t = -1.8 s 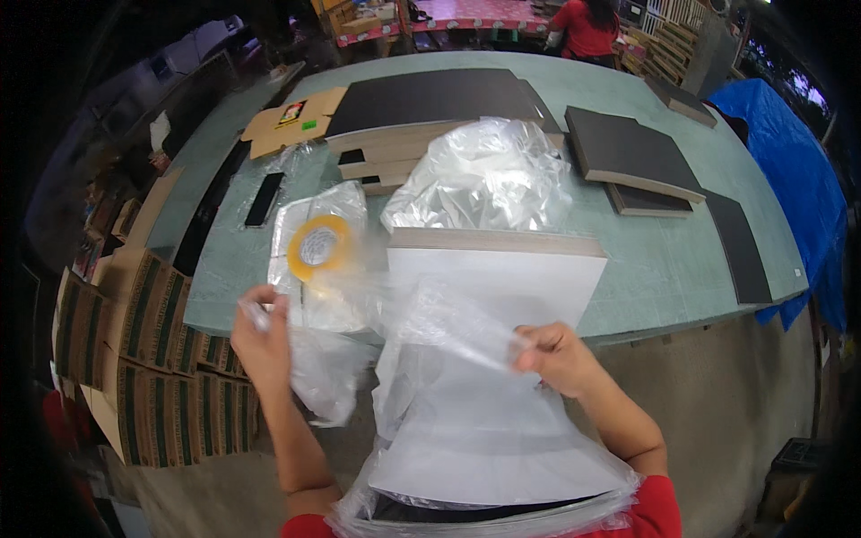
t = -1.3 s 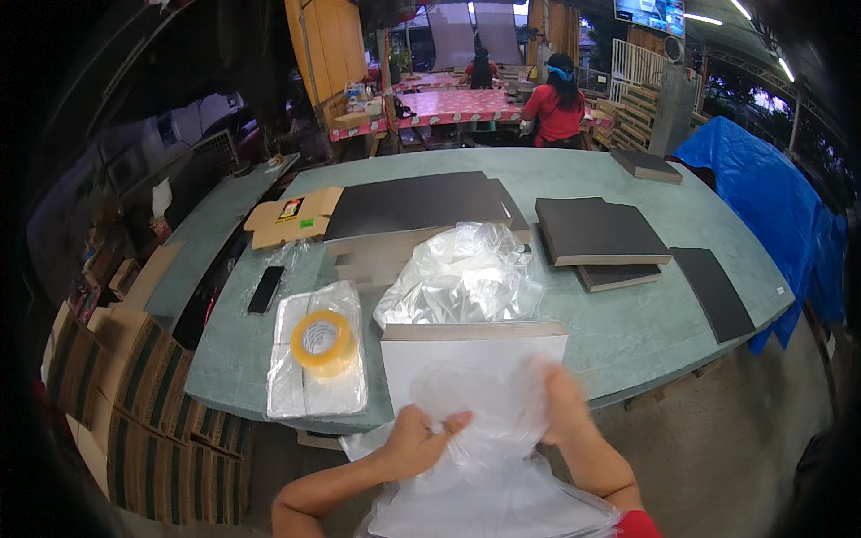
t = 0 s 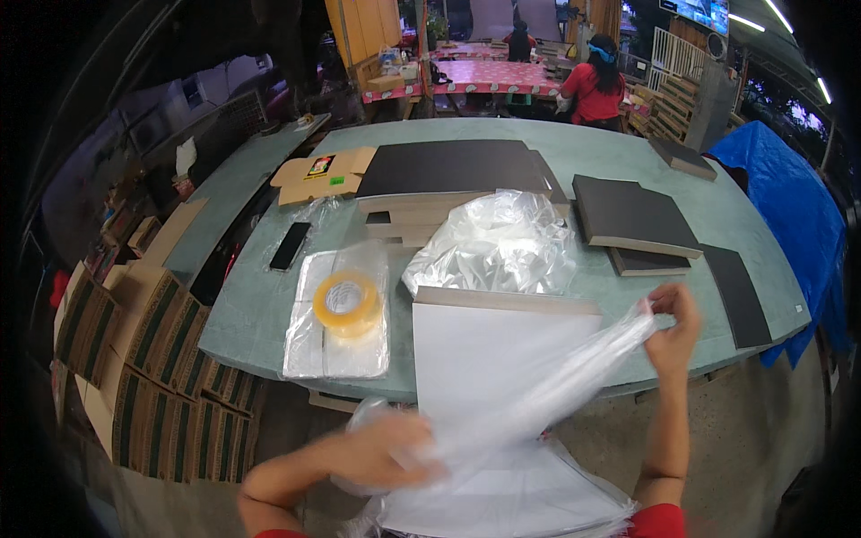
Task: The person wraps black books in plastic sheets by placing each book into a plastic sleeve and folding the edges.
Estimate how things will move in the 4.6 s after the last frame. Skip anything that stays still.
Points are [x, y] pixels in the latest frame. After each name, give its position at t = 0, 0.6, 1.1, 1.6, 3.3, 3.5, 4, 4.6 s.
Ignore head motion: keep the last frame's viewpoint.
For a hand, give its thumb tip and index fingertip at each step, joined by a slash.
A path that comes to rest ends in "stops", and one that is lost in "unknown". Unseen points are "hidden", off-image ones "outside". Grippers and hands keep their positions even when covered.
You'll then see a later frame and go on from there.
black and white board: [495, 356] [500, 385] [481, 443] [488, 467] [511, 495] stops
bunch of clear plastic bags: [366, 437] [379, 406] [324, 453] [387, 434] [427, 426] [412, 403] [419, 419] [366, 395]
clear plastic sleeve: [538, 390] [502, 363] [481, 443] [488, 467] [511, 495] stops
clear plastic sleeve: hidden hidden hidden hidden hidden [521, 398] [498, 404] [480, 407]
left hand: [428, 466]/[419, 452] [373, 370]/[389, 341] [411, 444]/[412, 439] [431, 502]/[458, 493] [483, 413]/[489, 389] [380, 384]/[383, 388] [470, 408]/[457, 404] [486, 435]/[478, 433]
right hand: [630, 319]/[639, 309] [610, 378]/[606, 342] [524, 439]/[521, 438] [587, 503]/[536, 520] [502, 403]/[501, 406] [570, 386]/[564, 389] [544, 394]/[539, 395] [510, 424]/[507, 430]

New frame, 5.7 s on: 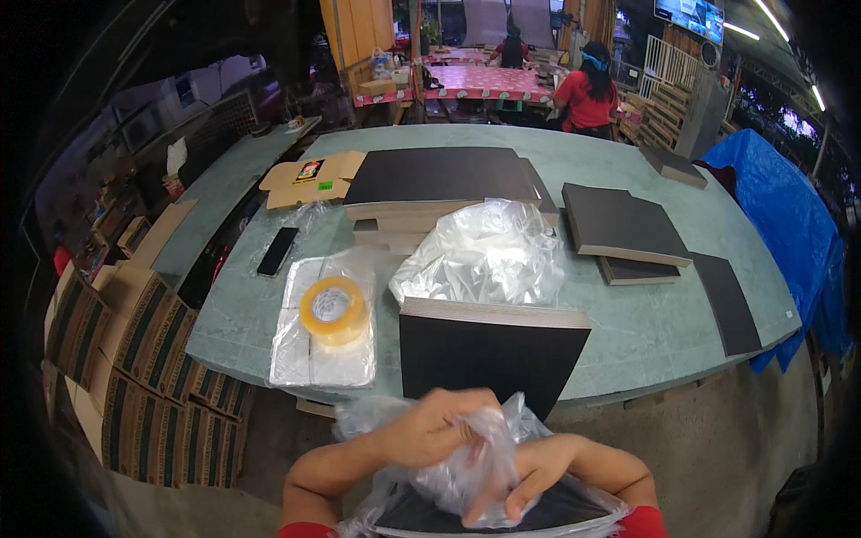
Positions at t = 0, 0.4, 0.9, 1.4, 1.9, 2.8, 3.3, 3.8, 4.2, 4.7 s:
black and white board: [487, 363] [487, 363] [487, 363] [503, 389] [489, 458] [471, 481] [503, 518] [505, 508] [484, 501] [484, 501]
bunch of clear plastic bags: [370, 420] [389, 423] [411, 435] [411, 426] [351, 441] [322, 458] [354, 421] [383, 444] [403, 413] [387, 425]
clear plastic sleeve: [478, 464] [490, 428] [466, 387] [510, 382] [509, 464] [474, 479] [508, 513] [507, 505] [484, 501] [484, 501]
clear plastic sleeve: hidden hidden hidden hidden hidden hidden hidden hidden [439, 412] [500, 385]
left hand: [481, 436]/[496, 436] [464, 504]/[463, 498] [367, 375]/[356, 384] [374, 378]/[395, 346] [385, 445]/[395, 436] [402, 446]/[393, 439] [442, 487]/[450, 478] [465, 520]/[466, 518] [388, 326]/[399, 332] [482, 407]/[467, 413]
right hand: [510, 513]/[487, 515] [535, 455]/[541, 447] [587, 376]/[586, 360] [610, 389]/[600, 360] [554, 444]/[548, 444] [526, 442]/[528, 442] [507, 487]/[492, 486] [512, 509]/[495, 493] [474, 436]/[488, 439] [509, 393]/[503, 381]

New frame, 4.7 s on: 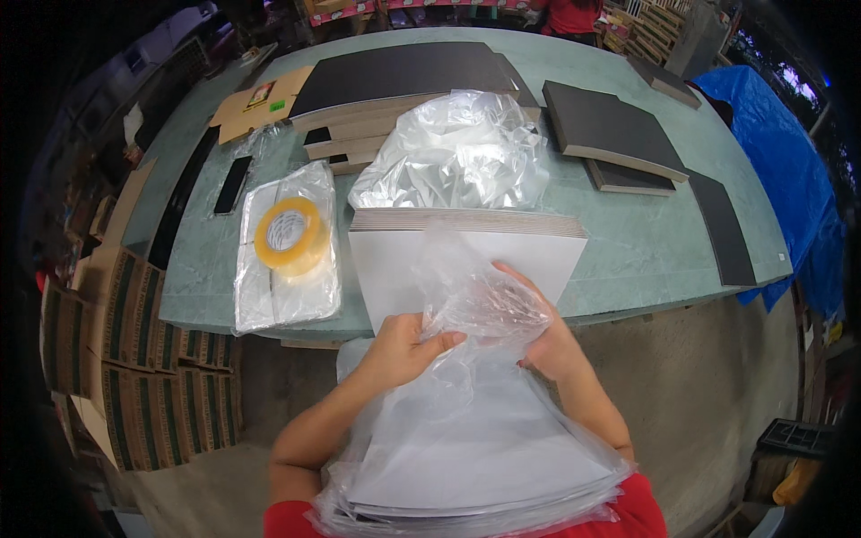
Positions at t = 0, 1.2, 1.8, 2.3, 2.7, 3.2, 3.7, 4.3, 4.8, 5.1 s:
black and white board: [464, 276] [464, 276] [464, 276] [464, 276] [454, 295] [468, 342] [465, 424] [475, 461] stops
bunch of clear plastic bags: [357, 363] [310, 355] [374, 418] [320, 349] [331, 366] [316, 365] [307, 392] [347, 371] [424, 365] [451, 358]
clear plastic sleeve: [482, 307] [473, 340] [532, 371] [467, 370] [441, 285] [466, 339] [465, 424] [474, 461] stops
left hand: [462, 334]/[446, 340] [472, 386]/[485, 365] [420, 357]/[437, 350] [378, 384]/[375, 376] [305, 272]/[296, 230] [323, 341]/[339, 304] [387, 380]/[380, 377] [465, 366]/[464, 361] [418, 320]/[409, 273] [447, 339]/[455, 292]
right hand: [492, 317]/[484, 302] [506, 368]/[499, 334] [583, 322]/[541, 360] [551, 402]/[558, 386] [574, 287]/[565, 242] [611, 340]/[604, 313] [521, 364]/[523, 361] [462, 399]/[461, 389] [492, 412]/[477, 379] [496, 341]/[494, 342]

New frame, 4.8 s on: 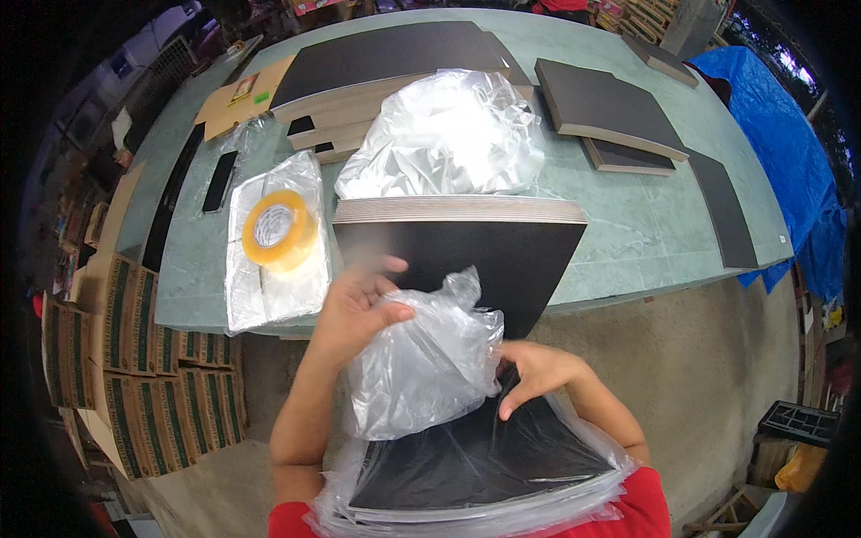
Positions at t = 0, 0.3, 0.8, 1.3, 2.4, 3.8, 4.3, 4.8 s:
black and white board: [464, 266] [464, 266] [464, 266] [464, 266] [464, 266] [459, 369] [479, 370] [451, 409]
bunch of clear plastic bags: [417, 360] [445, 352] [387, 363] [390, 375] [366, 420] [328, 396] [354, 409] [324, 422]
clear plastic sleeve: hidden hidden [471, 339] [476, 364] [543, 409] [459, 377] [479, 370] [451, 409]
left hand: [408, 314]/[397, 265] [440, 333]/[445, 284] [409, 331]/[405, 322] [481, 352]/[477, 349] [425, 394]/[423, 395] [338, 378]/[362, 351] [385, 376]/[389, 368] [356, 408]/[369, 391]
right hand: [490, 406]/[473, 372] [491, 332]/[489, 332] [493, 321]/[490, 322] [481, 329]/[477, 338] [550, 370]/[521, 373] [575, 353]/[562, 339] [525, 363]/[522, 357] [603, 377]/[561, 387]

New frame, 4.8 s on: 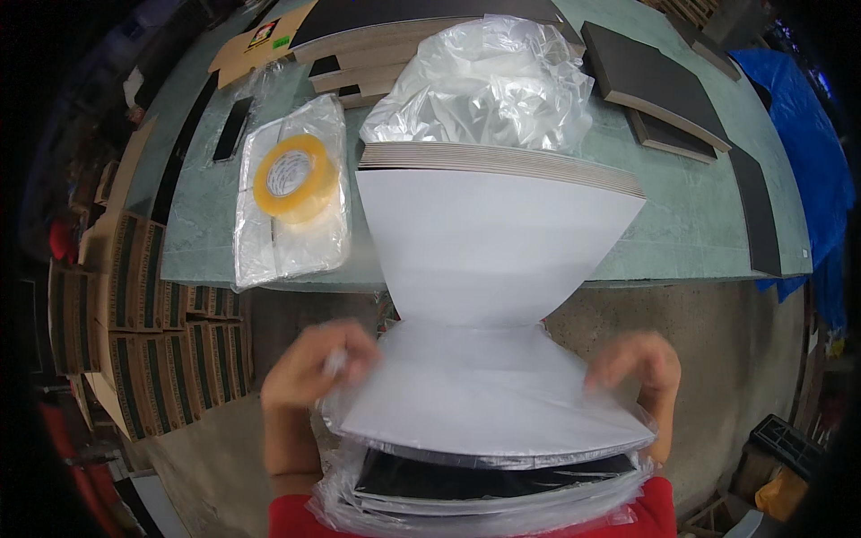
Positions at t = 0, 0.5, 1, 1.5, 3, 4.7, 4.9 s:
black and white board: [482, 397] [472, 441] [484, 440] stops
bunch of clear plastic bags: [334, 397] [324, 337] [387, 383] [374, 329] [381, 320] [304, 289] [316, 304]
clear plastic sleeve: [482, 397] [473, 441] [485, 438] stops
clear plastic sleeve: hidden hidden hidden hidden [493, 330] [442, 277] [534, 346]
left hand: [371, 384]/[386, 363] [428, 342]/[429, 334] [422, 357]/[428, 345] [452, 310]/[455, 307] [482, 351]/[464, 319] [333, 237]/[330, 244] [510, 368]/[498, 347]
right hand: [641, 374]/[595, 378] [514, 426]/[490, 418] outside [487, 375]/[483, 364] [502, 324]/[501, 328] [531, 324]/[536, 329] [545, 368]/[559, 306]

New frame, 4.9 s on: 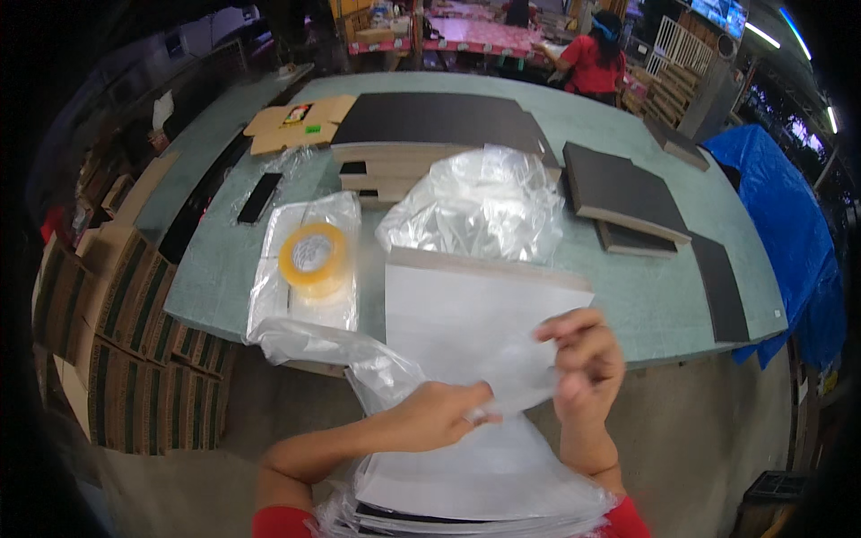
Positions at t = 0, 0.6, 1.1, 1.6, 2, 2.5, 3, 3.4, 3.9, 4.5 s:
black and white board: [478, 323] [478, 323] [478, 323] [474, 337] [478, 403] [477, 430] [466, 484] [483, 463] stops
bunch of clear plastic bags: [343, 356] [335, 341] [351, 347] [334, 323] [345, 348] [329, 382] [344, 395] [460, 371] [440, 394] [450, 384]
clear plastic sleeve: [511, 383] [504, 436] [489, 380] [485, 305] [478, 400] [477, 429] [466, 483] [483, 463] stops
left hand: [492, 418]/[483, 404] [445, 405]/[452, 412] [394, 421]/[388, 416] [374, 295]/[404, 252] [349, 391]/[379, 360] [395, 417]/[394, 412] [433, 432]/[435, 424] [468, 350]/[479, 322] [434, 362]/[435, 325] [427, 367]/[424, 370]
right hand: [519, 399]/[528, 357] [570, 456]/[548, 479] [591, 366]/[584, 356] [608, 329]/[590, 281] [599, 401]/[585, 383] [517, 414]/[520, 408] [481, 442]/[478, 426] [471, 376]/[463, 377] [505, 388]/[493, 364] [530, 366]/[521, 375]

